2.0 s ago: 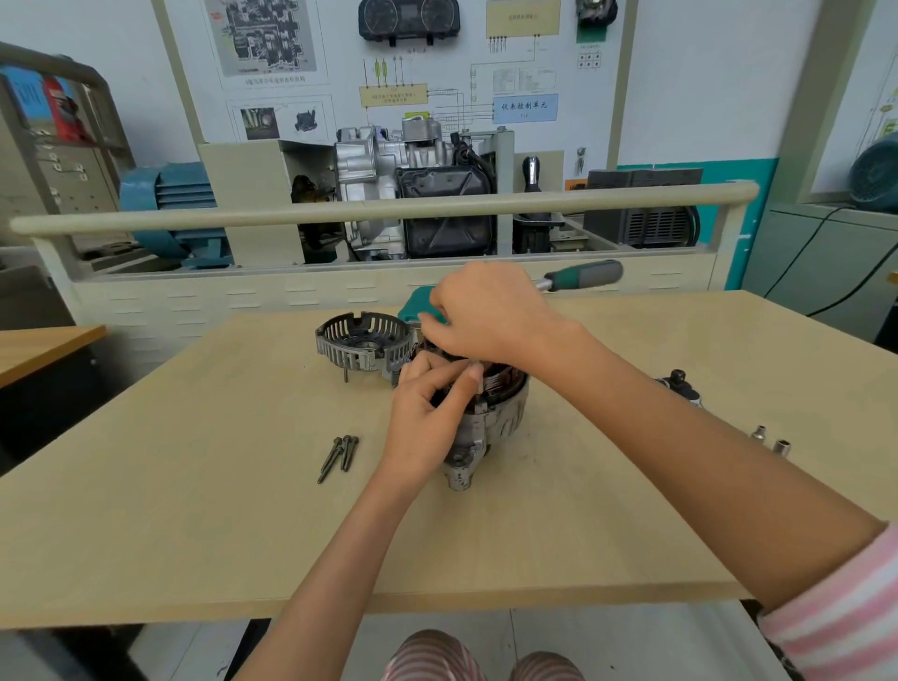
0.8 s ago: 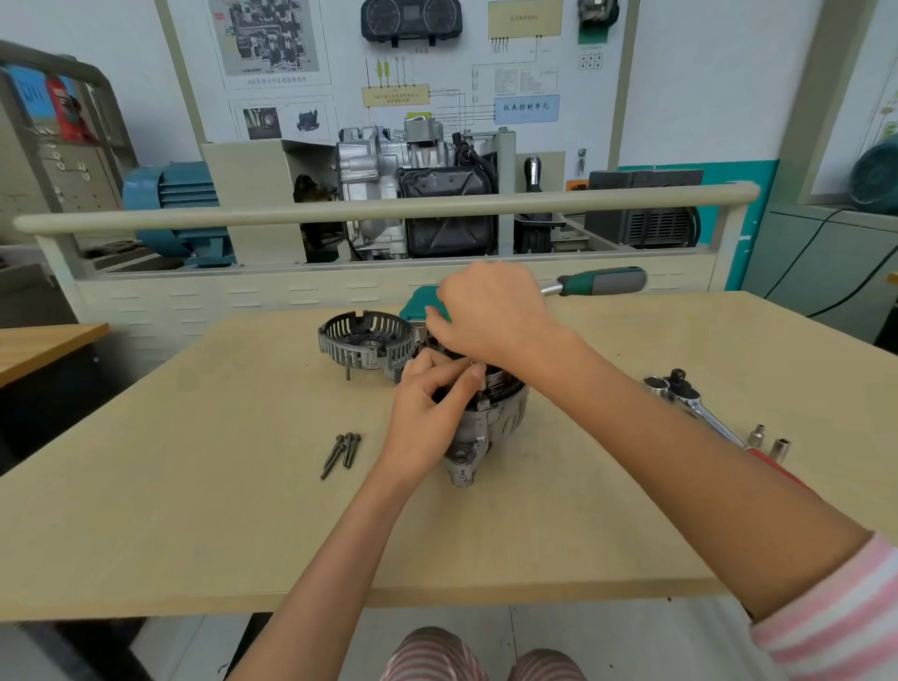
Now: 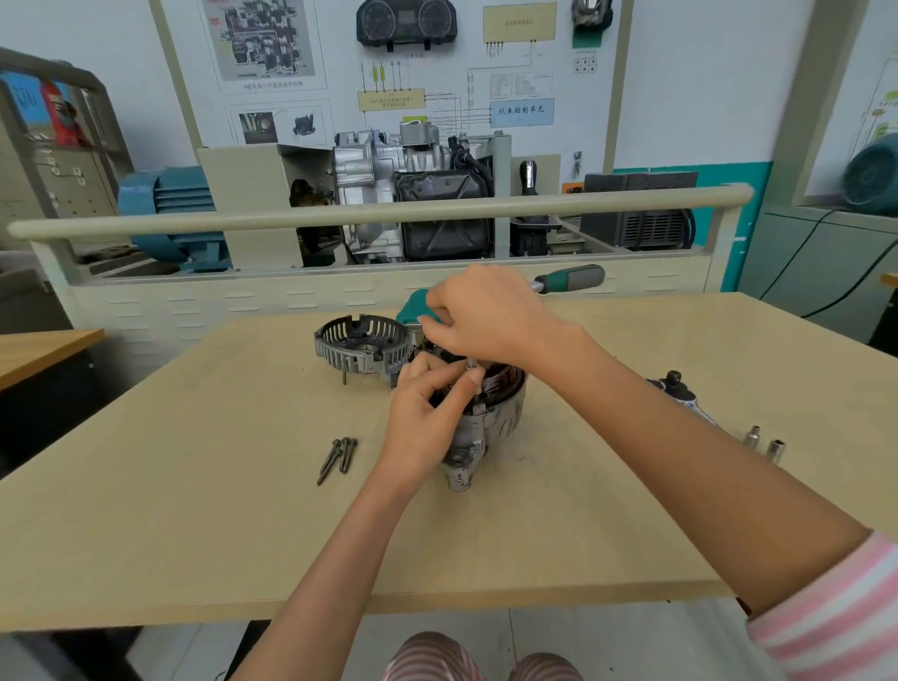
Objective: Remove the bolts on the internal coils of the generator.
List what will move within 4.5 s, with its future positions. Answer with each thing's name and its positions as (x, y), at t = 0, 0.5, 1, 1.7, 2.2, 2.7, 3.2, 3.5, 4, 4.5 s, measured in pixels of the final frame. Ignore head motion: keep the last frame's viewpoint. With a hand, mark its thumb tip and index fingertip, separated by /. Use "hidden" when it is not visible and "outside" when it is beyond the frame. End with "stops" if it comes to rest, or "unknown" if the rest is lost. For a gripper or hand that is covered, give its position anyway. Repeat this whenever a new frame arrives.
ratchet wrench with green and grey handle: (536, 285) (545, 292) (562, 310) (556, 304) (518, 280) (535, 285) (545, 296) (527, 284) (516, 278) (543, 289)
right hand: (421, 309)/(458, 321) (424, 295)/(454, 312) (451, 294)/(464, 313) (446, 291)/(458, 316) (402, 312)/(456, 324) (406, 305)/(450, 321) (418, 292)/(454, 317) (413, 305)/(452, 324) (412, 310)/(454, 326) (425, 297)/(459, 318)

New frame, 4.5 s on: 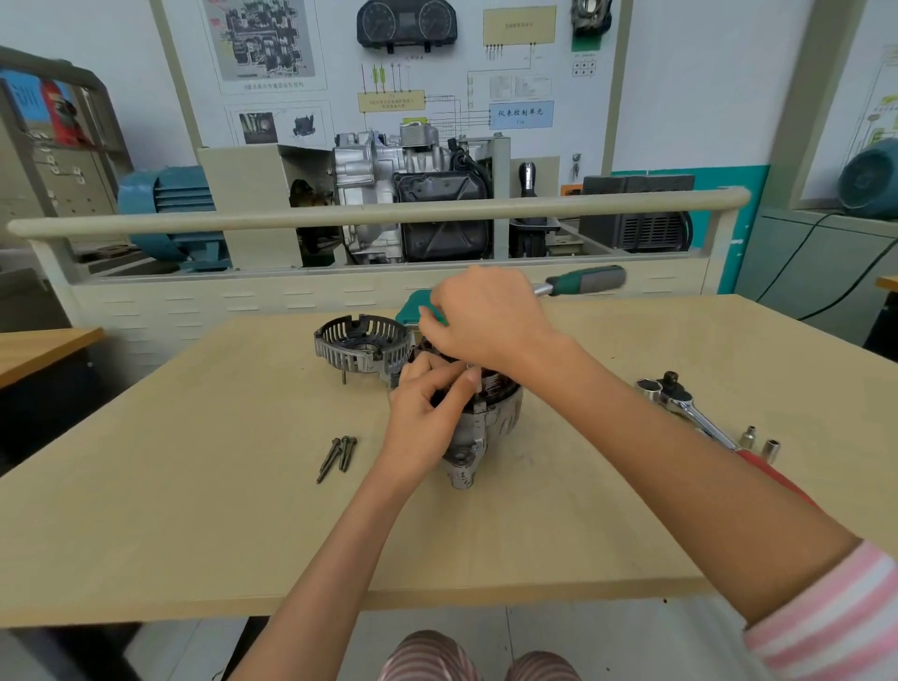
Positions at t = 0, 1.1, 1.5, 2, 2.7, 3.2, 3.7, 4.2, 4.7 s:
ratchet wrench with green and grey handle: (542, 289) (555, 304) (546, 289) (528, 282) (592, 304) (545, 330) stops
dark long bolt: hidden hidden hidden hidden hidden (478, 386) (464, 371) hidden hidden
small metal clip: (478, 407) (478, 407) (478, 407) (478, 407) (478, 407) (478, 407) (478, 407) (472, 396) (465, 387)
left hand: (477, 370)/(493, 375) (477, 371)/(491, 373) (479, 370)/(490, 365) (481, 375)/(489, 369) (471, 390)/(481, 364) (477, 385)/(488, 368) (459, 359)/(472, 350) (480, 377)/(488, 375) (466, 397)/(473, 378)
right hand: (425, 296)/(459, 318) (444, 297)/(453, 309) (431, 300)/(452, 311) (423, 314)/(461, 324) (478, 270)/(503, 289) (522, 298)/(543, 322) stops

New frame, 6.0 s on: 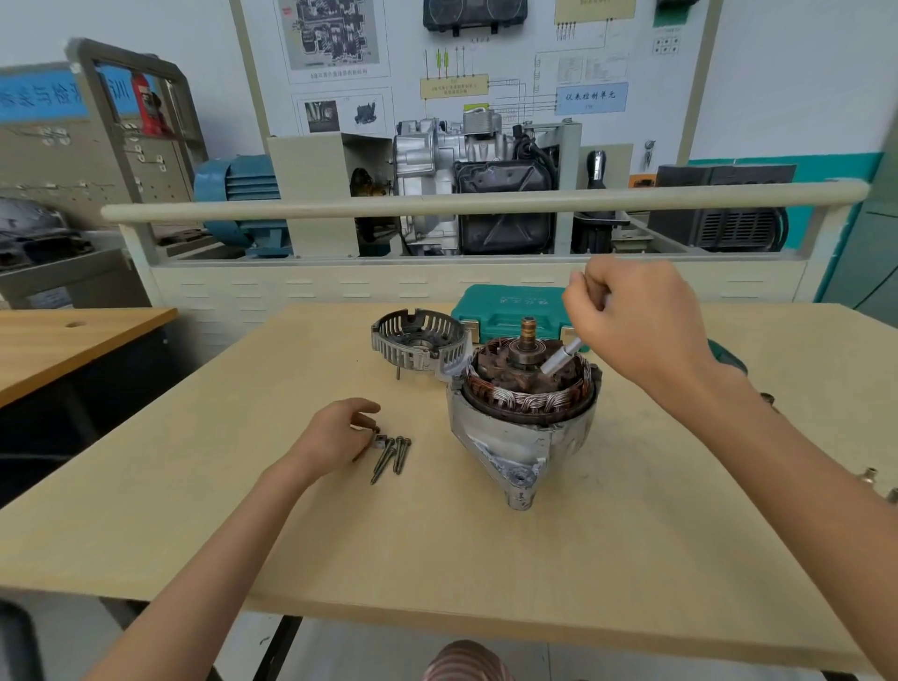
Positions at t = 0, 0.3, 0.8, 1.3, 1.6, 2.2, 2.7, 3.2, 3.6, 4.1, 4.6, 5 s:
ratchet wrench with green and grey handle: (610, 323) (610, 322) (625, 325) (617, 338) (606, 339) (610, 342) (572, 324) (564, 318) (583, 310) (600, 302) (644, 341) (580, 298)
left hand: (360, 429)/(376, 408) (369, 425)/(372, 416) (376, 403)/(386, 392) (432, 397)/(471, 343) (421, 394)/(465, 357) (514, 375)/(519, 337) (526, 378)/(541, 369) (528, 382)/(552, 374) (546, 387)/(560, 375) (533, 382)/(561, 385) (545, 392)/(561, 396) (533, 391)/(556, 382)
right hand: (574, 275)/(606, 315) (578, 271)/(609, 309) (598, 275)/(630, 314) (589, 288)/(622, 327) (578, 292)/(611, 331) (533, 307)/(568, 339) (512, 328)/(545, 341) (500, 327)/(535, 340) (496, 319)/(529, 341) (479, 322)/(523, 344) (508, 298)/(530, 329) (469, 335)/(517, 345)

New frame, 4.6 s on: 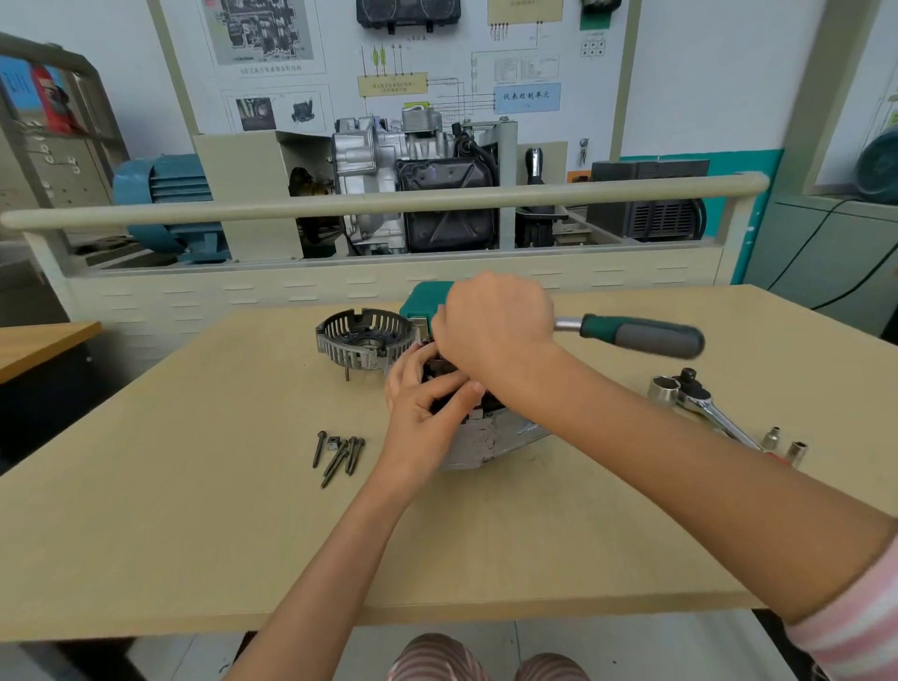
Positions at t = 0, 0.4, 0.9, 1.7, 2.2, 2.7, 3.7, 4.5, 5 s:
ratchet wrench with green and grey handle: (572, 324) (511, 287) (547, 298) (558, 295) (515, 293) (553, 297) (520, 287) (574, 329) (530, 291)
right hand: (445, 291)/(466, 319) (408, 329)/(453, 335) (429, 307)/(448, 319) (447, 305)/(453, 309) (436, 319)/(470, 328) (429, 311)/(459, 319) (413, 319)/(459, 333) (467, 303)/(470, 321) (422, 323)/(463, 331)

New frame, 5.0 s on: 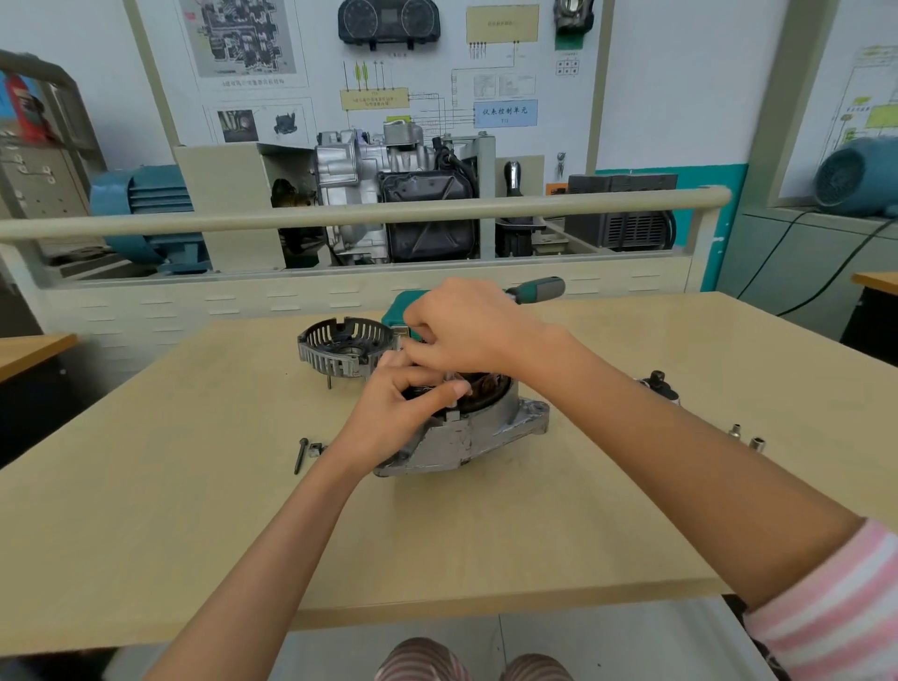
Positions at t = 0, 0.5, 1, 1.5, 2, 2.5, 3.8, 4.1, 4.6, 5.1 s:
ratchet wrench with green and grey handle: (502, 298) (510, 301) (540, 318) (543, 333) (513, 302) (535, 313) (545, 322) (489, 302) (510, 299) (537, 310)
right hand: (400, 329)/(439, 337) (403, 325)/(439, 333) (438, 308)/(437, 319) (446, 314)/(444, 327) (416, 328)/(443, 335) (428, 316)/(435, 318) (432, 301)/(442, 326) (409, 320)/(443, 331) (403, 317)/(436, 331) (419, 304)/(438, 322)

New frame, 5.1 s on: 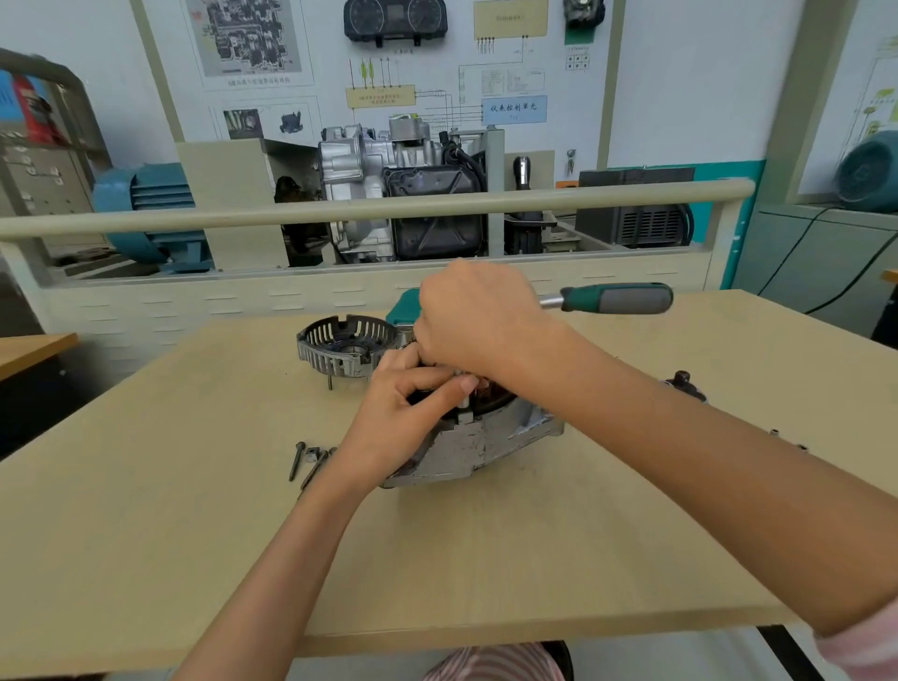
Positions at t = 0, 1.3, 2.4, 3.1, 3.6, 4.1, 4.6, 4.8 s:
ratchet wrench with green and grey handle: (554, 300) (550, 297) (543, 289) (526, 288) (550, 292) (563, 319) (521, 287) (567, 321)
left hand: (472, 374)/(490, 379) (469, 371)/(485, 392) (475, 375)/(483, 371) (477, 379)/(483, 378) (476, 380)/(480, 384) (468, 383)/(483, 389) (471, 372)/(487, 377) (467, 381)/(481, 394)
right hand: (423, 295)/(443, 314) (417, 299)/(441, 309) (421, 306)/(447, 318) (410, 315)/(450, 325) (413, 303)/(448, 312) (440, 293)/(452, 321) (394, 308)/(443, 325) (437, 291)/(453, 318)

